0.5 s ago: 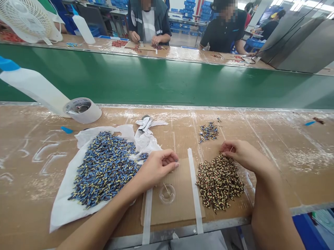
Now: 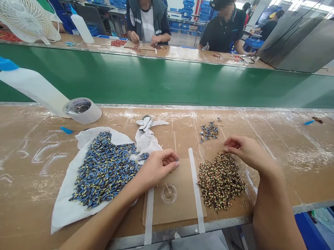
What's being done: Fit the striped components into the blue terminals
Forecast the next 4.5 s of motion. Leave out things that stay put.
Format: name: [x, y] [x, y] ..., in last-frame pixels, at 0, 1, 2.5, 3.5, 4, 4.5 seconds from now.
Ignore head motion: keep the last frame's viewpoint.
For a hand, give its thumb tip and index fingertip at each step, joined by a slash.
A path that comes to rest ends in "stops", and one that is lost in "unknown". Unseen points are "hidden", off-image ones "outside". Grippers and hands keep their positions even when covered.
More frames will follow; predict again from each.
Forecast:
small blue terminal piece: [177, 163] [177, 163] [177, 156] [177, 161] [176, 165] [176, 158]
small gold and black striped component: hidden [208, 141] [181, 154] [179, 158] [178, 162] [179, 155]
left hand: [179, 165]/[178, 165] [179, 164]/[178, 165] [176, 159]/[179, 159] [173, 163]/[173, 167] [169, 167]/[170, 171] [173, 160]/[175, 163]
right hand: [226, 149]/[224, 148] [214, 145]/[208, 144] [183, 155]/[182, 154] [180, 163]/[184, 165] [180, 165]/[183, 169] [179, 159]/[180, 158]

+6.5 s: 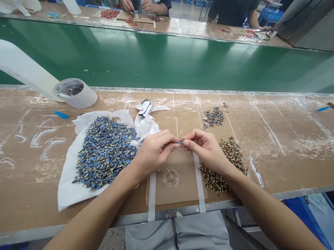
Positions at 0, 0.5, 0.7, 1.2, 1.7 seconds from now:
small blue terminal piece: [180, 142] [179, 142] [179, 144] [178, 150] [178, 153]
small gold and black striped component: [183, 140] [182, 141] [182, 143] [181, 148] [180, 151]
left hand: [176, 144]/[179, 147] [176, 144]/[177, 145] [176, 144]/[178, 146] [174, 148]/[175, 155] [173, 150]/[174, 158]
right hand: [183, 143]/[185, 145] [184, 145]/[184, 143] [183, 145]/[184, 146] [181, 150]/[186, 154] [181, 150]/[185, 156]

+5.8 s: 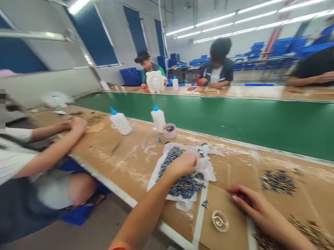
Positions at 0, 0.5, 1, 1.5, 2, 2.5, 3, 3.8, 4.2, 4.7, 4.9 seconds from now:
thin wooden toothpick: [220, 219] [220, 219] [220, 219] [220, 219] [220, 219] [224, 218] [227, 215] [240, 187] [238, 188] stops
small blue terminal piece: hidden hidden hidden [208, 168] [229, 174] [232, 184] [229, 185] [232, 189] stops
left hand: [196, 171]/[196, 170] [196, 171]/[197, 169] [200, 171]/[198, 169] [208, 167]/[206, 169] [227, 174]/[226, 180] [231, 185]/[234, 187] [230, 187]/[232, 186] [233, 194]/[236, 196] [233, 194]/[235, 197] [231, 194]/[234, 198] [230, 194]/[234, 198]
right hand: [235, 198]/[231, 197] [235, 194]/[231, 194] [235, 194]/[232, 193] [236, 195]/[231, 194] [226, 200]/[225, 204] [223, 206]/[224, 211] [228, 202]/[230, 208] [246, 186]/[245, 185] [243, 187]/[243, 187] [242, 190]/[240, 190] [241, 190]/[240, 190]

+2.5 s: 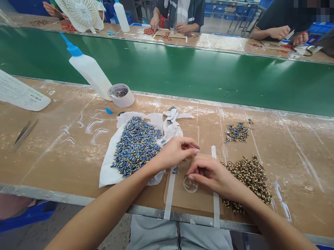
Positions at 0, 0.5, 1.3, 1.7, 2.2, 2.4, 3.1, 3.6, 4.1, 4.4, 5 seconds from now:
thin wooden toothpick: [192, 181] [194, 179] [205, 150] [203, 152] [203, 155] [203, 154] [206, 158] [192, 182] stops
small blue terminal piece: [198, 151] [196, 151] [198, 155] stops
left hand: [198, 152]/[200, 153] [196, 153]/[198, 151] [200, 159]/[202, 159] [200, 160]/[201, 161] [197, 161]/[200, 162] [197, 161]/[200, 163] [198, 160]/[201, 161] [198, 159]/[201, 159] stops
right hand: [190, 177]/[191, 180] [195, 172]/[197, 176] [211, 150]/[211, 149] [209, 152]/[208, 151] [208, 155]/[207, 156] [207, 155]/[206, 156] [216, 158]/[215, 159] [202, 178]/[198, 182] [206, 169]/[202, 166] [200, 181]/[201, 183] [249, 150]/[250, 154]

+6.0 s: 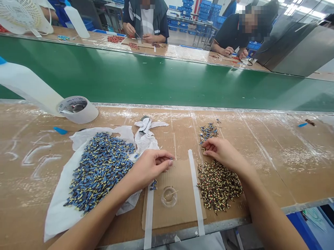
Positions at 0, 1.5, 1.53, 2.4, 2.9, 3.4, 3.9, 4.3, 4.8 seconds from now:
small blue terminal piece: [172, 161] [177, 160] [177, 159] [177, 161] [175, 166] [174, 168] [176, 163] [176, 162] hidden
small gold and black striped component: [204, 151] [181, 155] [181, 156] [179, 158] [177, 164] [176, 166] [180, 160] [178, 159] [184, 153]
left hand: [173, 164]/[175, 162] [176, 163]/[179, 163] [176, 162]/[179, 163] [175, 163]/[175, 166] [168, 166]/[171, 171] [166, 169]/[169, 174] [174, 164]/[176, 163] [173, 163]/[174, 165] [169, 159]/[176, 157]
right hand: [206, 152]/[204, 150] [183, 158]/[184, 157] [183, 159]/[184, 157] [181, 163]/[183, 163] [179, 167]/[182, 169] [179, 169]/[182, 173] [181, 163]/[183, 165] [180, 163]/[181, 164] [185, 156]/[187, 157]

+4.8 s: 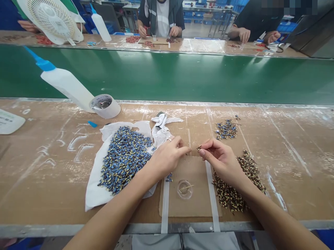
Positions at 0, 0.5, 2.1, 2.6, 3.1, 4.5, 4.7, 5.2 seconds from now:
thin wooden toothpick: [187, 187] [187, 187] [187, 187] [187, 187] hidden [190, 182] [201, 156] [198, 153]
small gold and black striped component: [199, 148] [194, 165] stops
left hand: [183, 153]/[190, 152] [180, 153]/[183, 155] [187, 154]/[191, 153] [187, 150]/[190, 149] [187, 150]/[190, 150] [187, 158]/[191, 156] [190, 160]/[193, 158] [191, 162]/[194, 161]
right hand: [200, 151]/[202, 152] [198, 167]/[200, 169] unknown

